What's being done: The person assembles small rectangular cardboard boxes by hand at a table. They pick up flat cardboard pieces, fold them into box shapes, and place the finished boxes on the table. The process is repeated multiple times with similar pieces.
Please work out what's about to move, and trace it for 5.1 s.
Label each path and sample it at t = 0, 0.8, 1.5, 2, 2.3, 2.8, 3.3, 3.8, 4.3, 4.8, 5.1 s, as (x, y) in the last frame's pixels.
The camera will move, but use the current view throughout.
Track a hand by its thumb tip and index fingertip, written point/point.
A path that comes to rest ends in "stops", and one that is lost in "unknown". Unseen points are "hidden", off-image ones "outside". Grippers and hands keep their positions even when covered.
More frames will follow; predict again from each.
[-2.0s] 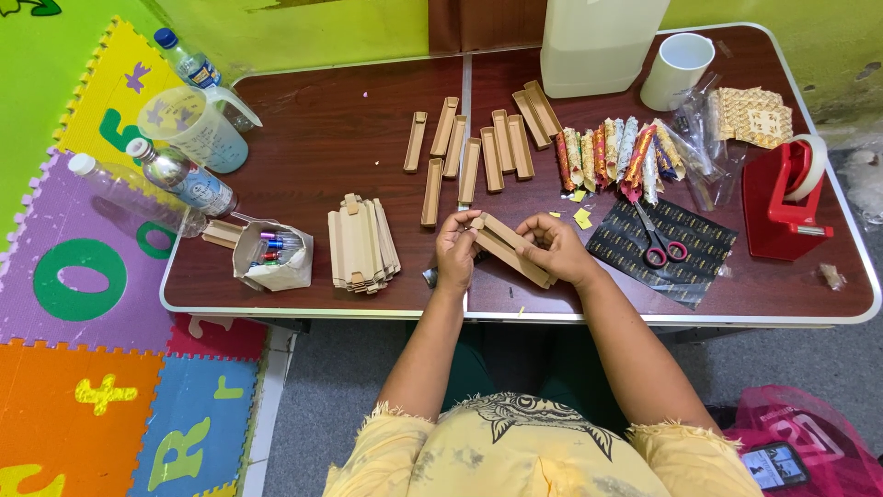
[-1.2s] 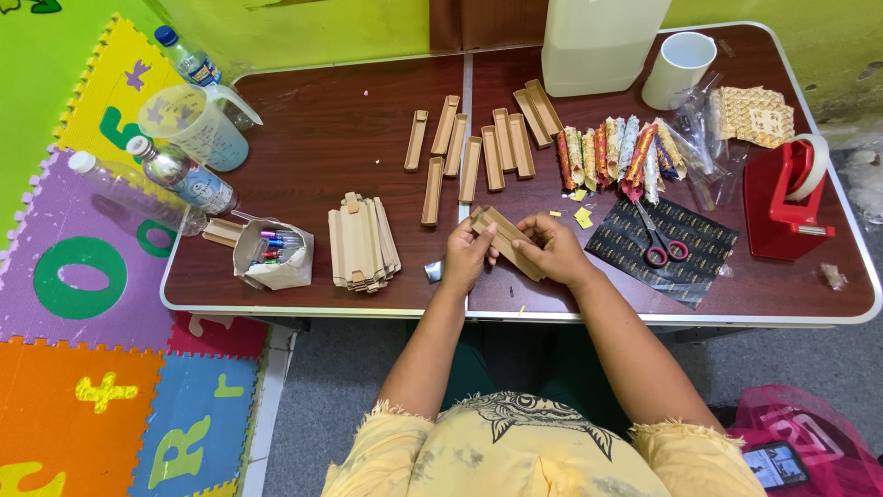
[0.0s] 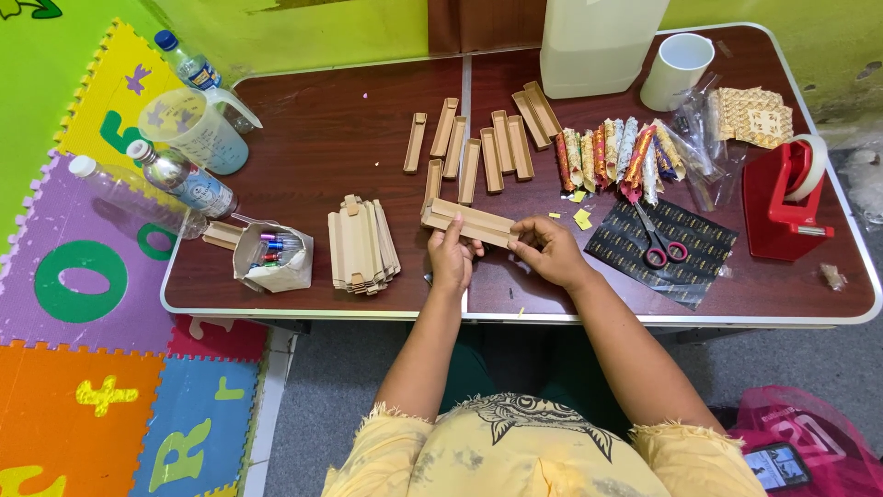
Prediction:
small brown cardboard box: (473, 224) (473, 228) (486, 232) (497, 240) (499, 239) (497, 239) (499, 237) (495, 238) (489, 238) (495, 231) (497, 233)
left hand: (459, 213)/(460, 219) (460, 216)/(460, 220) (480, 219)/(478, 226) (488, 224)/(491, 235) (490, 225)/(492, 236) (489, 227)/(492, 228) (489, 229)/(489, 230) (480, 226)/(480, 227) (476, 229)/(476, 216) (483, 227)/(485, 213) (485, 225)/(490, 215)
right hand: (512, 246)/(512, 228) (513, 246)/(516, 239) (511, 246)/(512, 226) (509, 245)/(507, 231) (509, 244)/(507, 232) (506, 245)/(504, 231) (508, 243)/(508, 233) (504, 245)/(504, 234) (500, 251)/(496, 240) (504, 251)/(504, 237) (505, 246)/(504, 236)

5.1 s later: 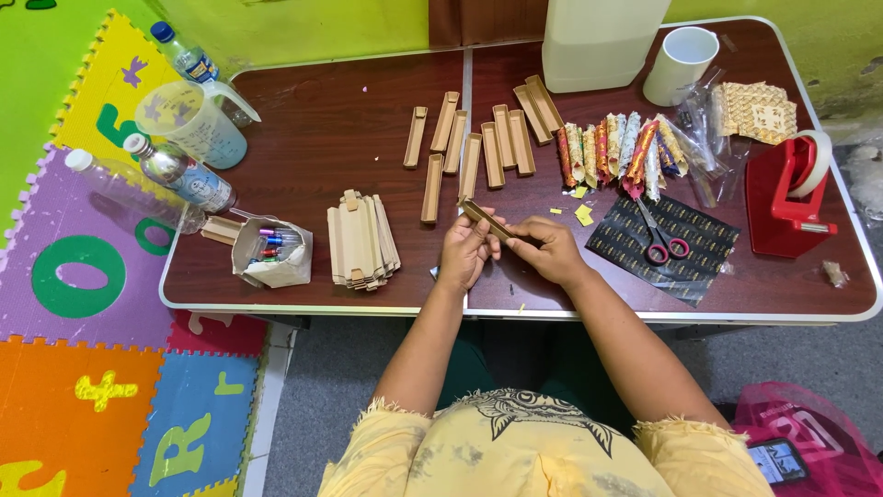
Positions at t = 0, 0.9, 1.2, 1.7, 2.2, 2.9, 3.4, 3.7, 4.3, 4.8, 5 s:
small brown cardboard box: (499, 228) (475, 214) (477, 214) (480, 216) (478, 219) (497, 232) (512, 262) (512, 259) (508, 262) stops
left hand: (487, 220)/(492, 210) (462, 210)/(459, 202) (467, 212)/(461, 203) (469, 212)/(464, 205) (464, 209)/(467, 204) (488, 221)/(498, 213) (510, 246)/(523, 246) (510, 245)/(525, 245) (507, 241)/(520, 240) stops
right hand: (507, 241)/(506, 231) (519, 237)/(523, 225) (520, 232)/(522, 228) (523, 231)/(529, 215) (510, 238)/(507, 230) (525, 234)/(519, 202) (527, 226)/(524, 217) (527, 227)/(530, 210) (527, 225)/(526, 209) (524, 226)/(523, 216) (521, 232)/(525, 220)

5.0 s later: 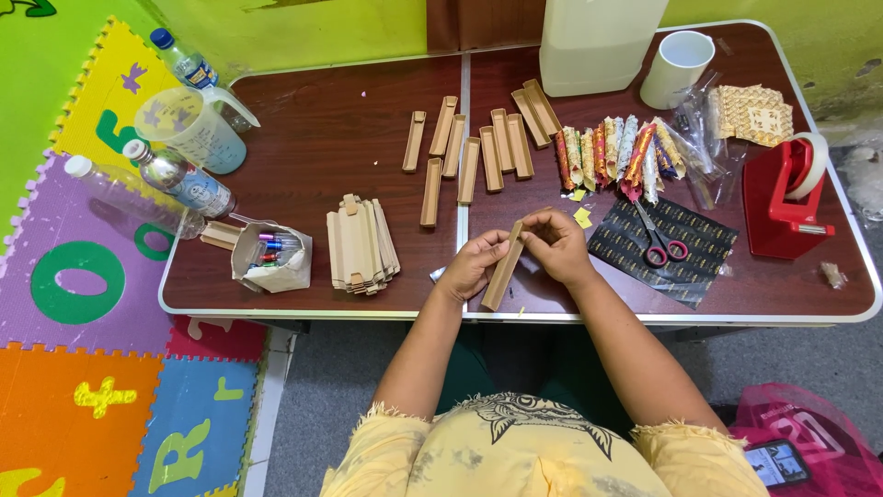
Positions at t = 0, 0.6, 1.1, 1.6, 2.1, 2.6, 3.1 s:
small brown cardboard box: (504, 265) (503, 262) (495, 240) (506, 249) (506, 211) stops
black patterned foil paper strip: (437, 275) (437, 275) (437, 275) (437, 275) (437, 275) (477, 253) (473, 240)
left hand: (507, 241)/(515, 237) (503, 239)/(512, 235) (482, 222)/(494, 215) (498, 228)/(506, 222) (490, 223)/(476, 208) (473, 267)/(469, 255) (468, 260)/(462, 245)
right hand: (519, 235)/(523, 223) (530, 227)/(528, 208) (517, 237)/(521, 211) (507, 250)/(510, 208) (519, 233)/(520, 209) (524, 238)/(525, 217) (526, 231)/(528, 215)

